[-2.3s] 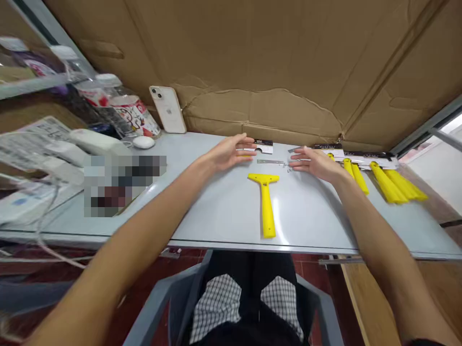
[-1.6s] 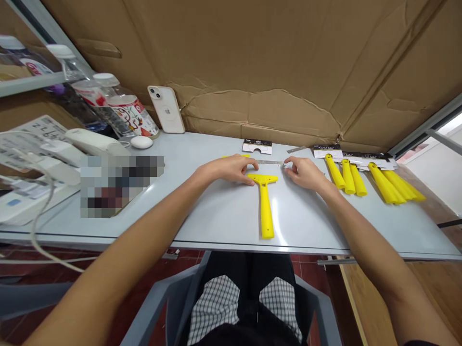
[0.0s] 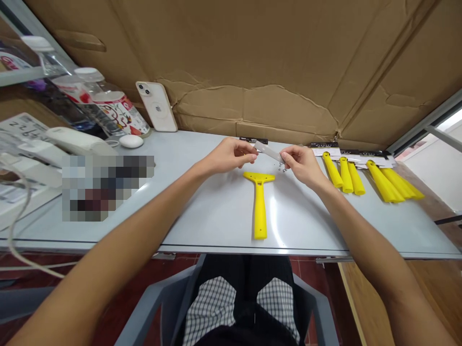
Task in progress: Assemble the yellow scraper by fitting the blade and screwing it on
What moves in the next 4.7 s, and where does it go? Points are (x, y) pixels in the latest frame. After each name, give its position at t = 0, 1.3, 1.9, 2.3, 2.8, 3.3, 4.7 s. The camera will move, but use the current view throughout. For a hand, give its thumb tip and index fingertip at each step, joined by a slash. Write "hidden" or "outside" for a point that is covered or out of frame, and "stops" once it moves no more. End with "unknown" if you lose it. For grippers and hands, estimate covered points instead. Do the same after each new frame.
yellow scraper handle: (260, 205) (260, 205) (260, 205) (260, 205) (269, 204) (268, 200) (260, 191)
metal scraper blade: (268, 151) (264, 159) (265, 165) (261, 172) (260, 171) (265, 165) (265, 155)
left hand: (259, 160)/(255, 161) (260, 161)/(245, 168) (255, 168)/(245, 172) (252, 176)/(249, 173) (251, 182)/(254, 174) (259, 172)/(259, 155) (256, 152)/(246, 143)
right hand: (278, 153)/(279, 158) (277, 160)/(274, 159) (278, 165)/(277, 163) (272, 171)/(271, 174) (271, 172)/(271, 173) (276, 167)/(275, 169) (275, 158)/(276, 156)

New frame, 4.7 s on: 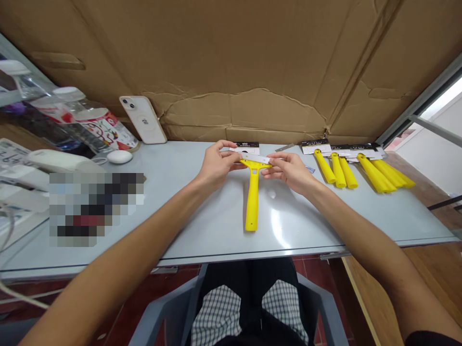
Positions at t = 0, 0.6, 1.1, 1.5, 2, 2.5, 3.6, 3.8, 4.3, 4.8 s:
yellow scraper handle: (253, 195) (260, 198) (260, 195) (261, 198) (265, 195) (267, 196) (267, 199) (267, 199) stops
yellow clamp plate: hidden hidden hidden hidden (228, 161) (229, 162) (236, 159) (243, 150) (258, 160) (259, 163)
left hand: (246, 156)/(236, 148) (250, 163)/(242, 154) (246, 160)/(237, 151) (246, 163)/(241, 155) (227, 165)/(228, 158) (225, 163)/(230, 159) (236, 158)/(237, 144) (236, 147)/(226, 143) (251, 157)/(244, 155) (251, 157)/(243, 156)

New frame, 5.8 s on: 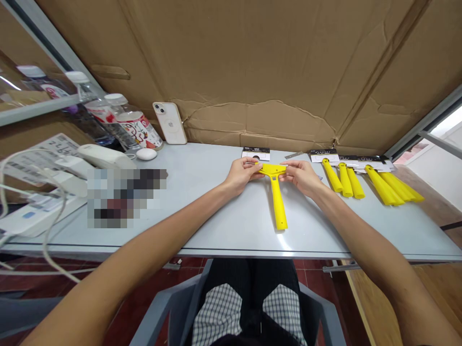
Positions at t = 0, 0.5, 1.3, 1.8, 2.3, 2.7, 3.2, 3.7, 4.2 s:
yellow scraper handle: (277, 198) (279, 198) (278, 198) (278, 198) (267, 199) (265, 200) (266, 201) (269, 207) (272, 213)
metal scraper blade: (273, 163) (272, 164) (274, 164) (273, 164) (268, 169) (268, 171) (268, 171) (272, 175) (267, 176)
yellow clamp plate: (273, 169) (273, 171) (274, 170) (273, 170) (268, 175) (267, 176) (267, 177) (271, 182) (270, 186)
left hand: (264, 165)/(258, 163) (265, 170)/(257, 164) (264, 167)/(267, 171) (263, 168)/(266, 172) (259, 173)/(258, 173) (258, 174)/(258, 175) (259, 175)/(259, 176) (263, 178)/(263, 180) (270, 178)/(268, 185)
right hand: (282, 171)/(280, 165) (281, 169)/(278, 165) (282, 169)/(283, 159) (281, 170)/(282, 159) (298, 160)/(295, 160) (293, 174)/(286, 175) (285, 174)/(281, 176) (285, 174)/(282, 175) (269, 180)/(267, 182)

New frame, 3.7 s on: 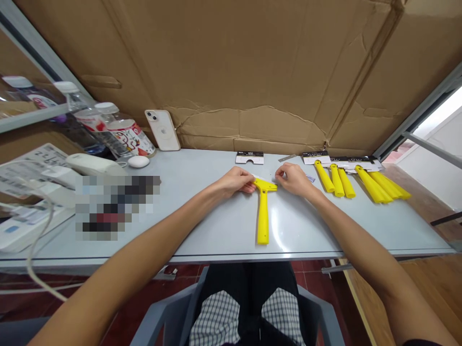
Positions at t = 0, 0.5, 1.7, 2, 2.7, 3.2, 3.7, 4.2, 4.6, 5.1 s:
yellow scraper handle: (263, 210) (267, 216) (265, 203) (262, 202) (238, 198) (239, 198) (240, 197) (256, 182) (257, 179) (233, 184)
metal scraper blade: (266, 179) (261, 179) (266, 168) (266, 168) (263, 168) (263, 166) (265, 167) (269, 166) (268, 167) (251, 143)
yellow clamp plate: (265, 185) (264, 189) (265, 175) (264, 174) (260, 173) (260, 172) (262, 173) (265, 171) (265, 171) (249, 151)
left hand: (257, 182)/(257, 184) (264, 182)/(262, 188) (258, 172)/(258, 175) (258, 170)/(255, 167) (258, 163)/(244, 162) (260, 161)/(244, 164) (261, 171)/(257, 164) unknown
right hand: (279, 176)/(276, 178) (263, 183)/(261, 185) (270, 178)/(270, 175) (268, 177)/(273, 175) (261, 182)/(264, 179) (261, 181)/(263, 180) (262, 180)/(264, 180) (264, 178)/(269, 180) (262, 176)/(267, 179) (281, 152)/(276, 165)

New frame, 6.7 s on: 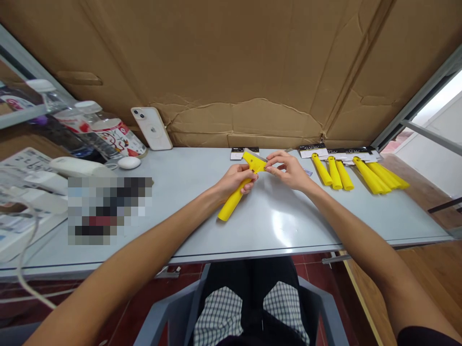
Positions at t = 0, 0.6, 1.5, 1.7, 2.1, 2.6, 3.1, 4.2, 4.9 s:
small screwdriver: (308, 173) (308, 173) (308, 173) (294, 165) (294, 162) (292, 158) (288, 162) (286, 165) (289, 163)
left hand: (259, 178)/(256, 175) (259, 180)/(257, 175) (255, 176)/(251, 175) (255, 177)/(251, 175) (255, 176)/(250, 174) (254, 175)/(249, 172) (252, 174)/(249, 169) (256, 176)/(250, 172) (255, 175)/(250, 173)
right hand: (266, 168)/(265, 170) (260, 170)/(267, 165) (291, 159)/(291, 157) (294, 166)/(293, 161) (295, 165)/(291, 165) (292, 163)/(287, 162) (284, 165)/(277, 165) (279, 166)/(273, 168) (280, 167)/(278, 167)

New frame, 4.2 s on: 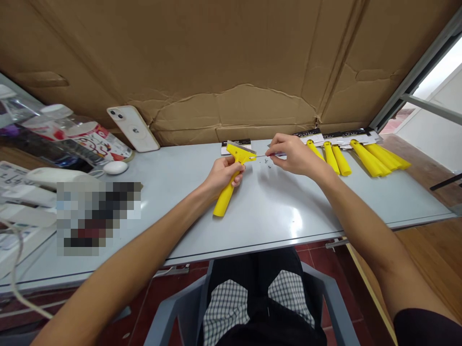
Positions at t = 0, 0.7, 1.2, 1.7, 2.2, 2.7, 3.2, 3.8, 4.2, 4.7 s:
metal scraper blade: (243, 146) (241, 147) (240, 147) (236, 142) (236, 142) (236, 142) (235, 141) (234, 142) (237, 144) (245, 152)
right hand: (271, 156)/(265, 159) (271, 157)/(269, 157) (267, 152)/(269, 152) (267, 153)/(269, 152) (267, 151)/(268, 148) (267, 152)/(268, 145) (267, 152)/(268, 147) (266, 150)/(269, 147) (267, 151)/(270, 146) (269, 149)/(274, 151)

